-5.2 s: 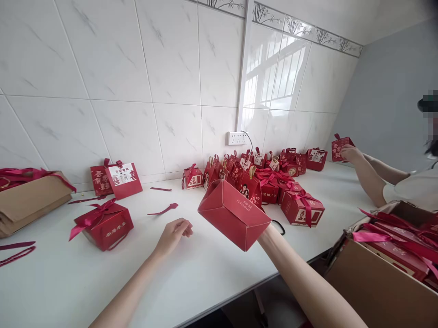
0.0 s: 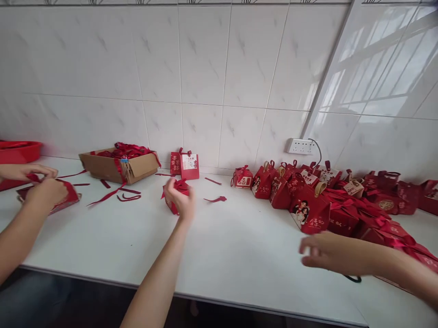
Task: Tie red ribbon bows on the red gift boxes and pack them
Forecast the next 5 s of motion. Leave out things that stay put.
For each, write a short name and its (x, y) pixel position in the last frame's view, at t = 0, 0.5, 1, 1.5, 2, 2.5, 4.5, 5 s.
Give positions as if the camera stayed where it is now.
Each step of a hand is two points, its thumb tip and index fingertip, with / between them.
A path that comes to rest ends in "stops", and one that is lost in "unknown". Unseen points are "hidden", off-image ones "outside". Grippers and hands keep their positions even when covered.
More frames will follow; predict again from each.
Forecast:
square red gift box with gold lettering and cord handle: (178, 196) (179, 197) (231, 203) (238, 203) (241, 206) (240, 207) (243, 207) (243, 203)
red satin ribbon: (179, 186) (177, 187) (231, 193) (238, 203) (242, 209) (240, 210) (248, 217) (259, 220)
left hand: (185, 189)/(173, 180) (156, 192)/(166, 191) (222, 201)/(222, 201) (226, 192)/(224, 189) (236, 200)/(233, 191) (238, 202)/(231, 190) unknown
right hand: (301, 254)/(303, 257) (220, 218)/(218, 222) (239, 204)/(242, 193) (247, 212)/(246, 191) (248, 208)/(249, 191) (254, 197)/(255, 204) (251, 205)/(255, 206) (253, 203)/(252, 204)

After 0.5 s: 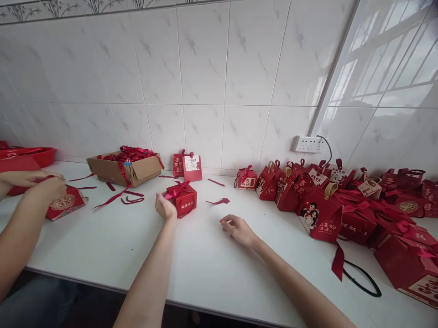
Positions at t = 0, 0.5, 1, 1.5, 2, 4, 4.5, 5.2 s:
square red gift box with gold lettering and cord handle: (182, 200) (234, 206) (241, 206) (245, 209) (244, 211) (247, 211) (247, 206) (245, 203)
red satin ribbon: (179, 190) (234, 195) (241, 206) (246, 213) (244, 213) (253, 221) (264, 224) (271, 236)
left hand: (159, 195)/(169, 194) (224, 204)/(225, 204) (228, 195)/(227, 191) (240, 203)/(236, 193) (241, 206)/(235, 193) unknown
right hand: (222, 222)/(221, 225) (242, 208)/(246, 195) (251, 215)/(250, 193) (252, 211)/(253, 194) (257, 200)/(259, 207) (255, 209)/(259, 210) stops

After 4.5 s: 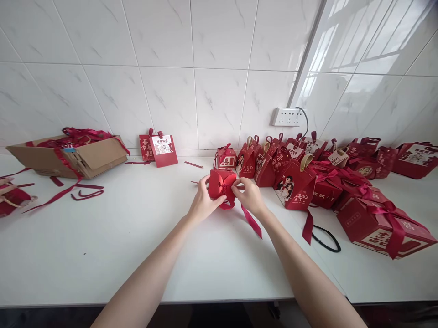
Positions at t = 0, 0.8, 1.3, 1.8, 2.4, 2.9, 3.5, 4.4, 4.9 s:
square red gift box with gold lettering and cord handle: (222, 188) (221, 185) (224, 185) (224, 185) (231, 180) (226, 178) (224, 181) (222, 188) (222, 194)
red satin ribbon: (240, 204) (246, 215) (244, 209) (247, 210) (231, 208) (207, 199) (207, 210) (220, 191) (212, 207)
left hand: (224, 196)/(211, 177) (221, 199)/(214, 190) (218, 192)/(216, 195) (210, 187)/(211, 189) unknown
right hand: (234, 187)/(233, 188) (232, 187)/(232, 190) (235, 186)/(235, 188) (239, 185)/(238, 188) (221, 190)/(218, 185) (221, 189)/(227, 203) (219, 198)/(219, 198) (230, 193)/(234, 199) (257, 251)/(224, 236)

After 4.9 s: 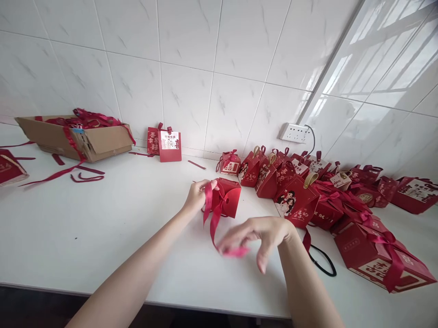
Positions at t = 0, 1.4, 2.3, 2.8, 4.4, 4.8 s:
square red gift box with gold lettering and cord handle: (224, 198) (226, 188) (224, 191) (223, 188) (222, 210) (234, 214)
red satin ribbon: (214, 210) (228, 213) (227, 207) (225, 188) (202, 207) (227, 202)
left hand: (217, 181)/(216, 192) (225, 201)/(220, 191) (223, 194)/(217, 176) (216, 188)/(209, 189) (212, 190)/(214, 196) (220, 199)/(217, 210)
right hand: (257, 261)/(223, 241) (234, 192)/(230, 196) (237, 189)/(244, 188) (249, 185)/(251, 186) (207, 184)/(199, 183) (241, 187)/(246, 197)

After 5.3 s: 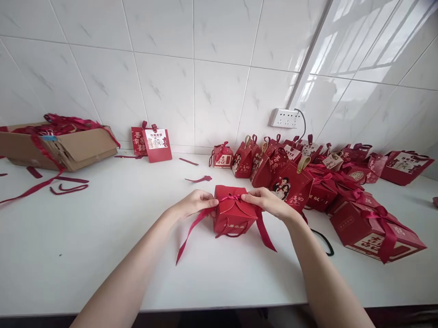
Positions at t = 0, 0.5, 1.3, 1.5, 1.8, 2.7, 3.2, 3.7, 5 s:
left hand: (221, 202)/(215, 210) (215, 205)/(206, 209) (214, 205)/(207, 212) (214, 204)/(206, 212) (214, 204)/(205, 211) (216, 208)/(201, 207) (217, 203)/(212, 210) (217, 207)/(221, 212) (223, 196)/(210, 203)
right hand: (241, 195)/(248, 206) (248, 199)/(259, 209) (248, 203)/(260, 211) (248, 203)/(261, 211) (250, 203)/(260, 210) (247, 206)/(252, 213) (247, 205)/(249, 210) (262, 196)/(257, 207) (253, 201)/(257, 213)

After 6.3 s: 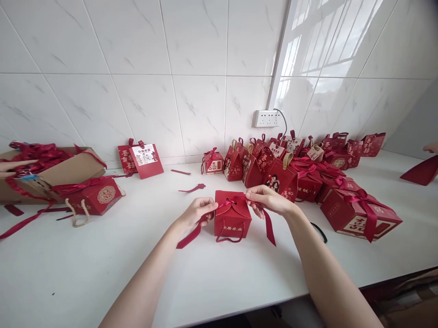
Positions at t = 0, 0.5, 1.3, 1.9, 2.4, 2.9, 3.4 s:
square red gift box with gold lettering and cord handle: (232, 215) (237, 217) (236, 219) (236, 218) (237, 218) (235, 210) (243, 221)
red satin ribbon: (231, 202) (234, 205) (234, 207) (233, 206) (234, 205) (234, 204) (244, 211)
left hand: (221, 205)/(209, 212) (223, 208)/(213, 217) (221, 210)/(209, 217) (221, 206)/(210, 215) (227, 205)/(216, 216) (227, 223)/(221, 230) (174, 178)/(160, 171)
right hand: (244, 195)/(251, 205) (244, 186)/(242, 197) (245, 192)/(244, 202) (247, 188)/(251, 199) (243, 189)/(249, 201) (249, 188)/(256, 201) (271, 203)/(277, 207)

